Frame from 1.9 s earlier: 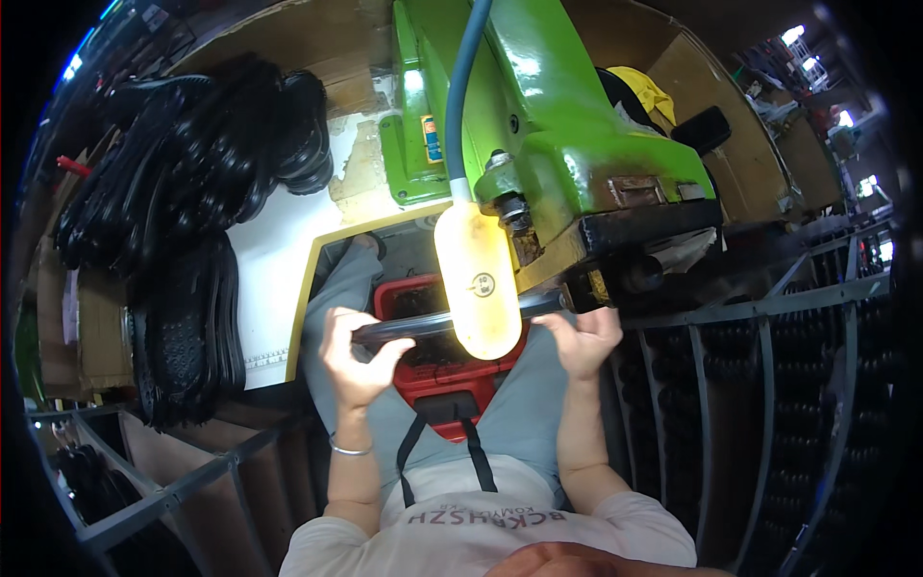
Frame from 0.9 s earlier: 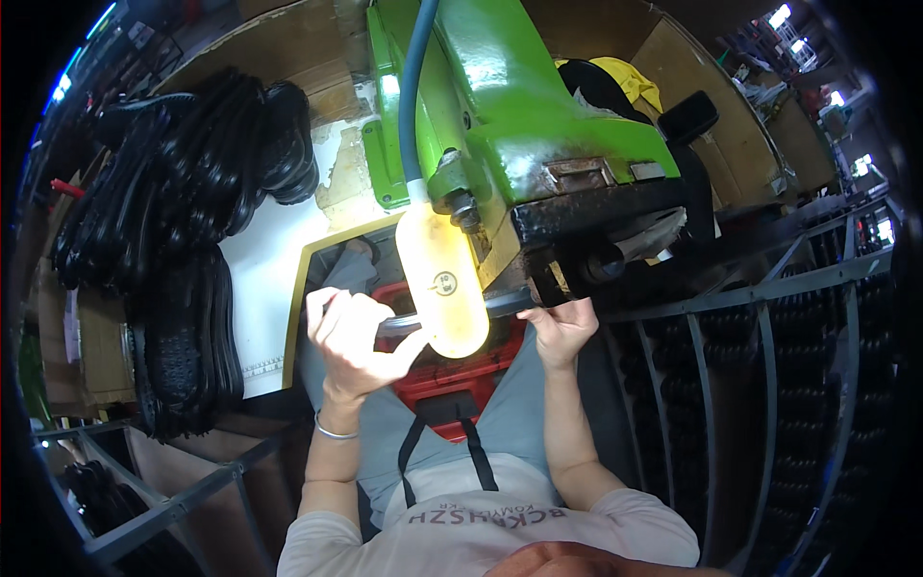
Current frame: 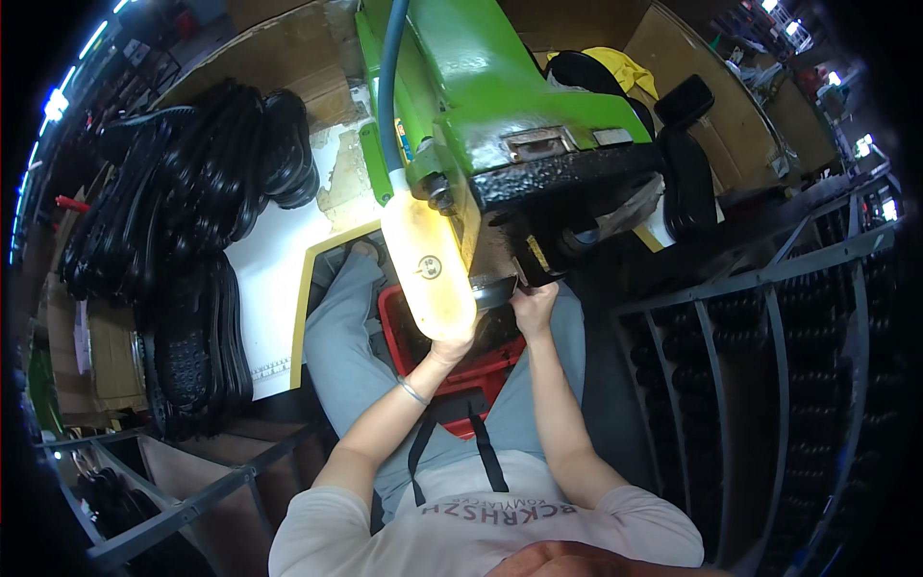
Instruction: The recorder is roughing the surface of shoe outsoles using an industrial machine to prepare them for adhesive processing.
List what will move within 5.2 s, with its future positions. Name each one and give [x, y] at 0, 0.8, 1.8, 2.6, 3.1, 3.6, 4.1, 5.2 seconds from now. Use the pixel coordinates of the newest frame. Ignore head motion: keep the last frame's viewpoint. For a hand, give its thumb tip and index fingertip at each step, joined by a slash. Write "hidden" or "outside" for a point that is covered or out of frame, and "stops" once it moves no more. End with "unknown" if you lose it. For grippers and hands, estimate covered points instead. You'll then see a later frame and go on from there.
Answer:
black rubber shoe outsole: [490, 294] [439, 322] [696, 182] [689, 165] stops
black rubber shoe outsole: hidden hidden [259, 183] [531, 310] [494, 293] [427, 318] [454, 305] [487, 297]
left hand: [482, 301]/[461, 286] [387, 368]/[358, 351] [268, 184]/[258, 171] [481, 375]/[458, 331] [441, 335]/[418, 309] [373, 355]/[348, 332] [450, 315]/[443, 302] [407, 330]/[385, 313]
right hand: [498, 283]/[511, 261] [484, 310]/[530, 257] [710, 197]/[716, 178] [580, 289]/[642, 229] [546, 275]/[596, 214] [485, 301]/[527, 246] [472, 305]/[505, 265] [554, 287]/[583, 248]

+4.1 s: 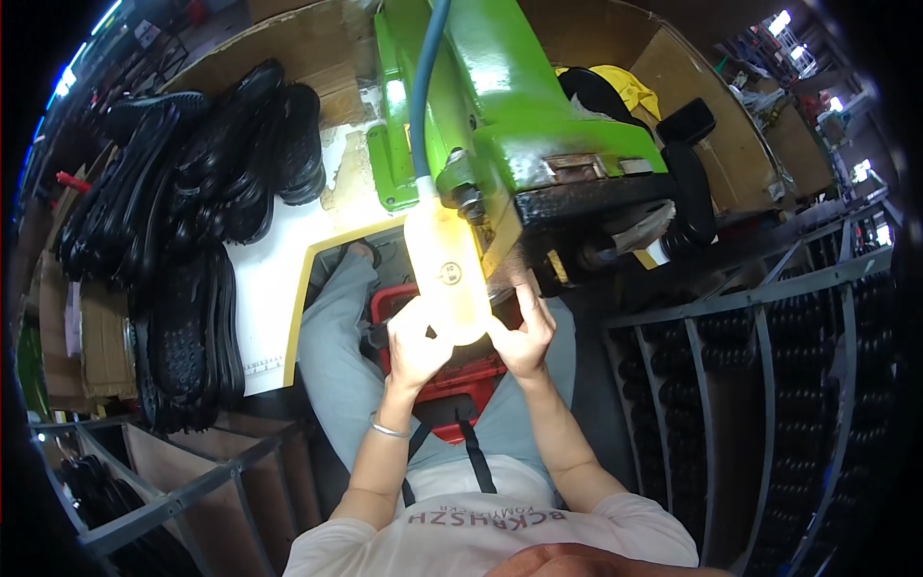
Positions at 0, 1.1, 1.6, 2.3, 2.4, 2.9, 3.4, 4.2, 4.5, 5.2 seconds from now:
black rubber shoe outsole: [459, 310] [492, 299] [430, 321] [483, 309] [504, 306] [508, 298] [415, 331] [683, 169] [648, 143] [648, 143]
left hand: [454, 320]/[449, 306] [412, 331]/[392, 313] [376, 349]/[362, 328] [487, 323]/[458, 296] [491, 325]/[461, 295] [423, 335]/[392, 307] [344, 380]/[318, 362] [421, 305]/[419, 299] [485, 332]/[484, 336] [315, 180]/[298, 168]
right hand: [477, 311]/[513, 274] [557, 299]/[587, 263] [483, 320]/[508, 286] [508, 309]/[514, 284] [531, 303]/[544, 286] [561, 294]/[603, 268] [454, 330]/[509, 276] [660, 178]/[662, 164] [646, 177]/[646, 167] [654, 212]/[663, 202]

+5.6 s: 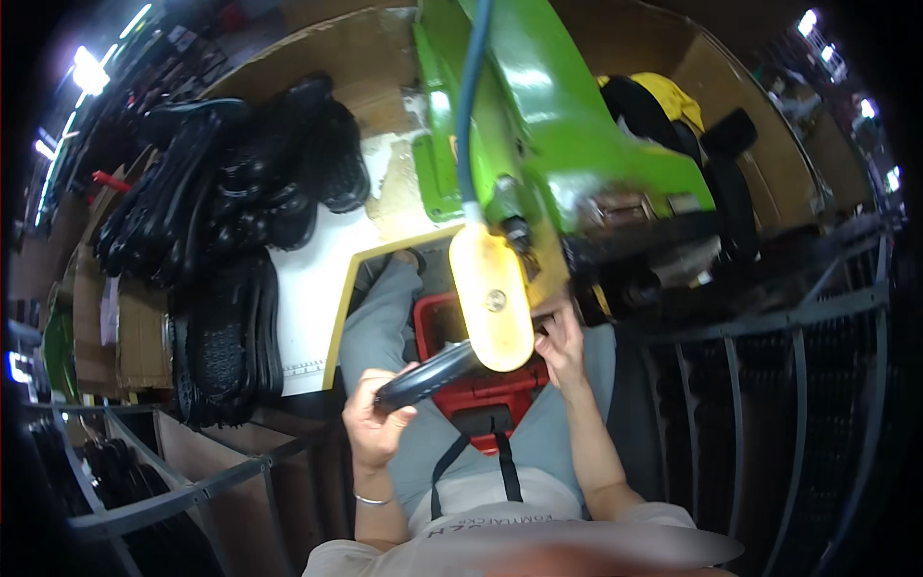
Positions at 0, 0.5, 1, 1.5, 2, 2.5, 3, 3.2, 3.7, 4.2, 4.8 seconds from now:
black rubber shoe outsole: [464, 358] [542, 320] [463, 327] [497, 318] [530, 321] [560, 316] [467, 337] [474, 340] [520, 324] [574, 323] [506, 394]
left hand: [420, 403]/[403, 384] [474, 353]/[462, 323] [394, 353]/[387, 331] [486, 332]/[479, 311] [528, 332]/[511, 315] [480, 330]/[463, 307] [381, 363]/[364, 340] [420, 370]/[406, 355] [515, 338]/[494, 314] [507, 344]/[474, 306] [480, 410]/[488, 405]
right hand: [541, 337]/[559, 293] [604, 304]/[642, 264] [516, 326]/[559, 284] [503, 329]/[543, 296] [555, 320]/[564, 297] [612, 309]/[653, 278] [522, 338]/[572, 302] [511, 339]/[558, 305] [524, 330]/[537, 300] [631, 317]/[657, 308] [532, 363]/[532, 337]

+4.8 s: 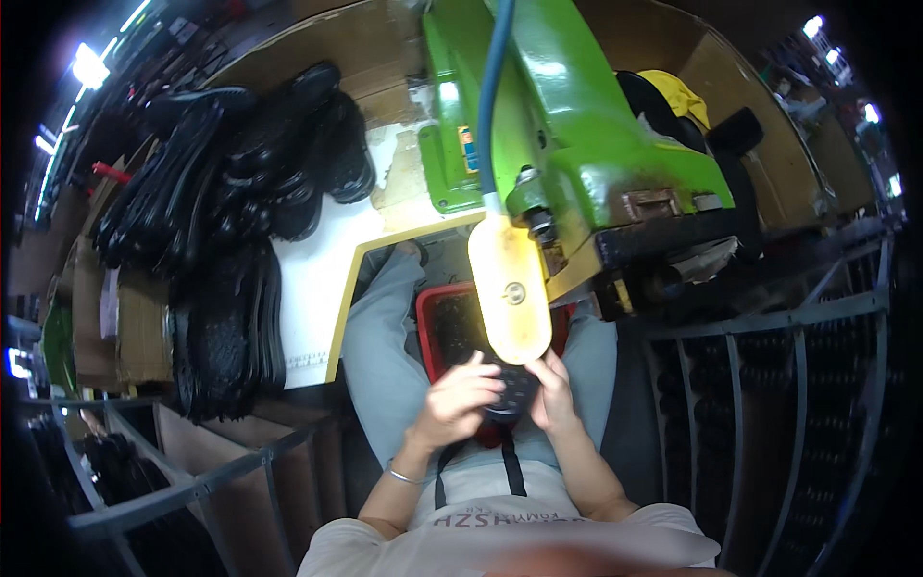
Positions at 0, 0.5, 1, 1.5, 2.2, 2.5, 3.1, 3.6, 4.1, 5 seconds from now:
black rubber shoe outsole: [508, 387] [755, 230] [734, 195] stops
black rubber shoe outsole: [283, 120] [303, 223] [335, 326] [560, 322] [469, 333] [487, 327] [515, 320] [465, 332] [509, 316] [557, 312]
left hand: [481, 403]/[489, 397] [397, 223]/[392, 197] [311, 352]/[298, 321] [475, 355]/[462, 313] [386, 366]/[383, 335] [452, 348]/[434, 317] [519, 336]/[507, 316] [546, 330]/[515, 303] [512, 331]/[491, 307] [519, 326]/[493, 309]
right hand: [532, 355]/[531, 329] [764, 261]/[767, 234] [718, 257]/[730, 243] [611, 307]/[660, 260] [514, 323]/[583, 268] [495, 323]/[552, 285] [532, 329]/[572, 285] [549, 309]/[577, 277] [518, 319]/[550, 292] [588, 310]/[609, 288]

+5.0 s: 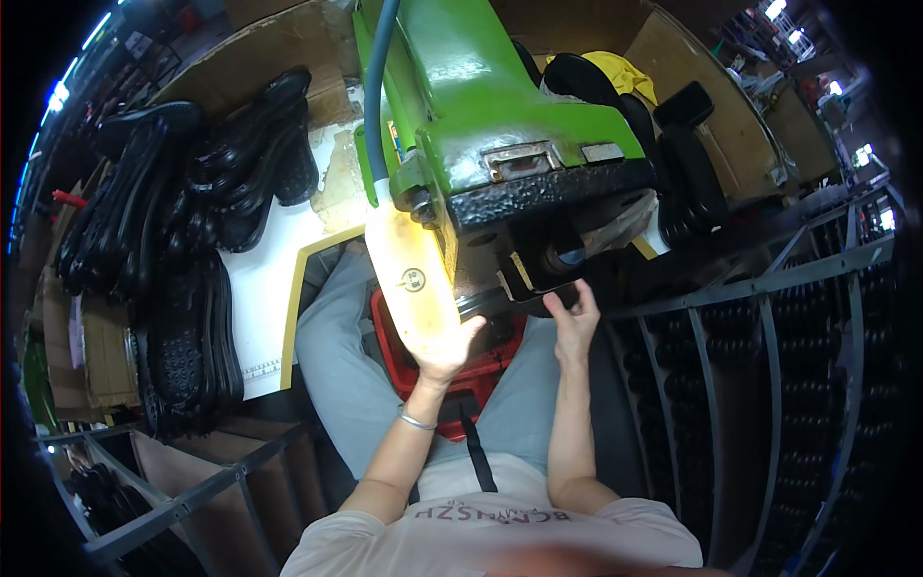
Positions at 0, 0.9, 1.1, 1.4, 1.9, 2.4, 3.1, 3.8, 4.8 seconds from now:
black rubber shoe outsole: [508, 299] [423, 321] [440, 314] [471, 299] [533, 288] [415, 321] [602, 278] [648, 138] [648, 138]
left hand: [472, 315]/[443, 300] [382, 345]/[365, 333] [433, 321]/[414, 294] [465, 306]/[441, 294] [464, 324]/[428, 300] [327, 370]/[312, 340] [522, 441]/[531, 432] [445, 376]/[447, 371] [244, 155]/[231, 140]
right hand: [544, 295]/[566, 272] [468, 316]/[490, 282] [469, 313]/[491, 285] [482, 299]/[488, 275] [580, 276]/[610, 260] [465, 316]/[515, 260] [611, 354]/[632, 291] [660, 197]/[659, 188] [510, 349]/[510, 343]

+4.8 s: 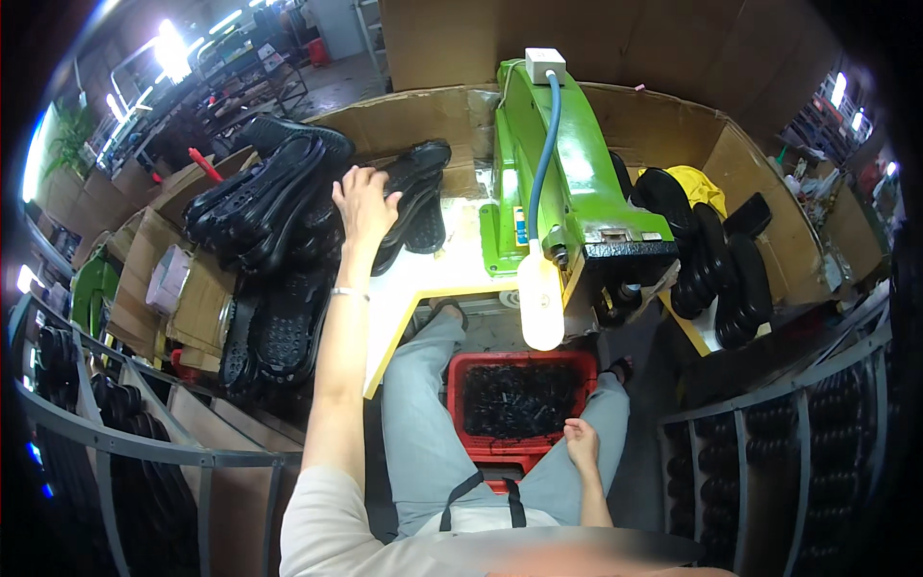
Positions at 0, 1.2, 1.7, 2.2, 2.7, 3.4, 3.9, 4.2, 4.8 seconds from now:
black rubber shoe outsole: hidden [389, 191] [489, 393] [589, 353] [514, 359] [537, 358] [558, 371] [584, 365] [520, 362]
black rubber shoe outsole: [397, 170] hidden hidden [473, 206] stops
left hand: [395, 198]/[387, 182] [357, 201]/[351, 203] [402, 394]/[401, 397] [538, 377]/[522, 347] [478, 373]/[459, 355] [524, 370]/[520, 354] [552, 377]/[538, 360] [550, 372]/[536, 353] [459, 371]/[441, 359]
right hand: [568, 427]/[569, 421] [555, 426]/[557, 420] [551, 412]/[577, 364] [631, 358]/[673, 327] [577, 356]/[620, 321] [541, 364]/[581, 338] [577, 379]/[588, 362] [623, 367]/[646, 347] [580, 364]/[625, 332]

